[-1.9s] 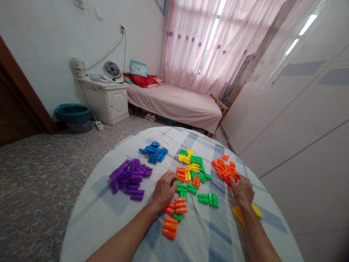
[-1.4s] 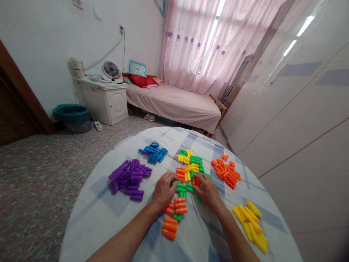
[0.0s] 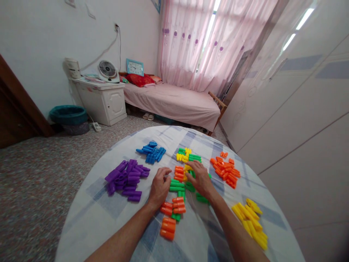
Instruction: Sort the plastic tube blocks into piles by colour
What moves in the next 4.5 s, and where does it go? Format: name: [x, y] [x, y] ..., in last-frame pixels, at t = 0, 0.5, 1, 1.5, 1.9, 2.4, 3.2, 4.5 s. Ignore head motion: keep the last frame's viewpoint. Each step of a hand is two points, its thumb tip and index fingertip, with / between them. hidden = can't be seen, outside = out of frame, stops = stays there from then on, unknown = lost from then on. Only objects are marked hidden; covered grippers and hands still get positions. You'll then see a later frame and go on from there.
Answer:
orange tube block: [179, 170] [179, 170] [222, 167] [230, 171] [230, 173] hidden hidden hidden
left hand: [168, 177]/[173, 172] [169, 177]/[174, 173] [170, 178]/[174, 174] [170, 178]/[175, 174] [170, 178]/[175, 175] [173, 183]/[177, 182] stops
right hand: [188, 173]/[185, 164] [177, 177]/[177, 168] [220, 167]/[222, 165] [228, 171]/[230, 165] [207, 188]/[208, 179] [212, 186]/[209, 181] [209, 190]/[206, 183] [204, 189]/[204, 181]

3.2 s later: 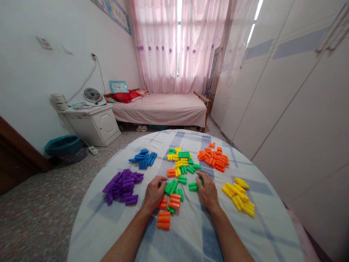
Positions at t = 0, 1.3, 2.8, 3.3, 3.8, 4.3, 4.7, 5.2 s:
yellow tube block: [178, 172] [178, 172] [236, 181] hidden hidden hidden hidden hidden
orange tube block: [171, 173] [171, 173] [171, 173] [171, 173] [171, 173] [171, 173] [171, 173] [165, 177]
orange tube block: [164, 220] [164, 220] [164, 220] [164, 220] [165, 209] [172, 196] stops
orange tube block: [174, 202] [174, 202] [174, 202] [174, 202] [175, 201] [185, 192] stops
green tube block: [184, 155] [184, 155] [184, 155] [184, 155] [184, 155] [184, 155] [184, 155] [185, 163]
yellow tube block: [178, 149] [178, 149] [178, 149] [178, 149] [178, 149] [178, 149] [180, 150] [187, 156]
left hand: [164, 182]/[168, 181] [165, 183]/[169, 181] [166, 182]/[169, 180] [165, 181]/[168, 179] [171, 215]/[172, 186] [178, 153]/[177, 148] [186, 150]/[184, 151] [185, 163]/[188, 161]
right hand: [198, 178]/[196, 173] [193, 178]/[193, 172] [233, 179]/[231, 176] [199, 174]/[198, 170] [200, 174]/[199, 171] stops

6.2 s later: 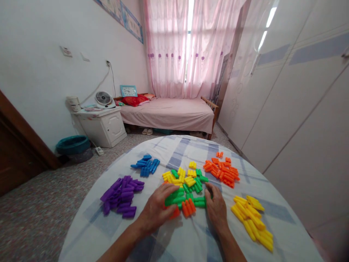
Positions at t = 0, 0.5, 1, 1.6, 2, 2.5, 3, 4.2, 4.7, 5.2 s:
green tube block: [176, 196] [164, 230] [163, 226] [175, 158] stops
green tube block: [174, 173] [174, 173] [174, 173] [174, 173] [176, 172] [172, 164] [174, 154] stops
green tube block: [204, 179] [204, 179] [204, 179] [204, 179] [204, 179] [204, 179] [204, 179] [206, 177] [183, 160] [171, 157]
left hand: [174, 205]/[180, 188] [157, 239]/[173, 220] [154, 237]/[171, 217] [175, 161]/[176, 154] [178, 176]/[179, 168] [172, 166]/[175, 160] [175, 159]/[177, 152] [205, 181]/[206, 176] [182, 162]/[183, 160] [170, 158]/[169, 155]
right hand: [207, 190]/[205, 184] [206, 190]/[205, 184] [206, 191]/[204, 184] [206, 191]/[204, 184] [206, 191]/[203, 185] [206, 190]/[203, 185] [206, 190]/[203, 185] [216, 186]/[216, 181] [214, 187]/[213, 182] [213, 187]/[212, 182]

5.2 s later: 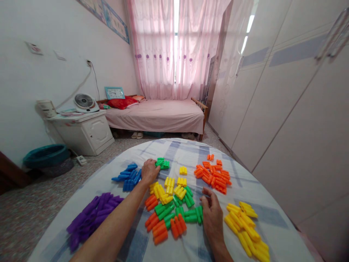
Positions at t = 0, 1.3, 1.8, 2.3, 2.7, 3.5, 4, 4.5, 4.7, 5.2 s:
yellow tube block: [183, 170] [183, 170] [181, 171] [245, 208] [243, 207] hidden hidden hidden hidden hidden
small orange tube block: [210, 157] [210, 157] [210, 157] [210, 157] [210, 157] [208, 155] [210, 159] [199, 163] hidden hidden
yellow tube block: [180, 192] [180, 192] [180, 192] [180, 192] [180, 192] [180, 192] [180, 192] [180, 192] [179, 191] [238, 205]
left hand: [158, 166]/[157, 162] [157, 189]/[161, 187] stops
right hand: [204, 196]/[204, 190] [188, 179]/[190, 171] [181, 172]/[182, 166] [245, 214]/[245, 202] [236, 186]/[239, 178] [207, 156]/[208, 155] [207, 159]/[206, 157] [188, 187]/[186, 180] [177, 194]/[177, 185] [230, 202]/[236, 193]

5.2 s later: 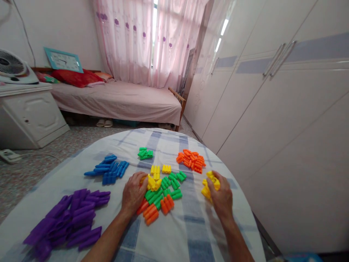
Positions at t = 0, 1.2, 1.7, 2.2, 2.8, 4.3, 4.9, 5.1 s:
yellow tube block: [166, 169] [165, 168] [216, 177] [214, 181] hidden hidden hidden hidden
yellow tube block: [156, 185] [156, 185] [156, 185] [156, 185] [156, 185] [156, 185] [158, 182] [182, 179]
right hand: [209, 178]/[212, 172] [165, 171]/[164, 164] [216, 177]/[218, 171] [232, 189]/[229, 186] [155, 171]/[159, 164] [199, 175]/[197, 170] [156, 185]/[154, 175] [178, 179]/[176, 173]

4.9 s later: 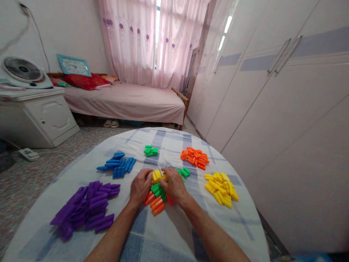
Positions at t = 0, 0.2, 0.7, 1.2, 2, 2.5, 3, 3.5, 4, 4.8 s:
yellow tube block: [164, 177] [187, 174] [226, 181] hidden hidden hidden hidden hidden hidden hidden
yellow tube block: [156, 175] [156, 175] [156, 175] [156, 175] [167, 172] [219, 179] [217, 179] hidden hidden hidden
yellow tube block: hidden hidden [155, 179] [155, 179] [155, 179] [155, 179] [155, 179] [153, 180] [154, 179] [229, 188]
right hand: [161, 179]/[160, 170] [183, 174]/[181, 168] [227, 176]/[224, 173] [224, 172]/[223, 167] [165, 176]/[165, 166] [220, 182]/[218, 174] [178, 183]/[175, 174] [155, 182]/[153, 175] [153, 184]/[157, 177] [228, 189]/[231, 183]

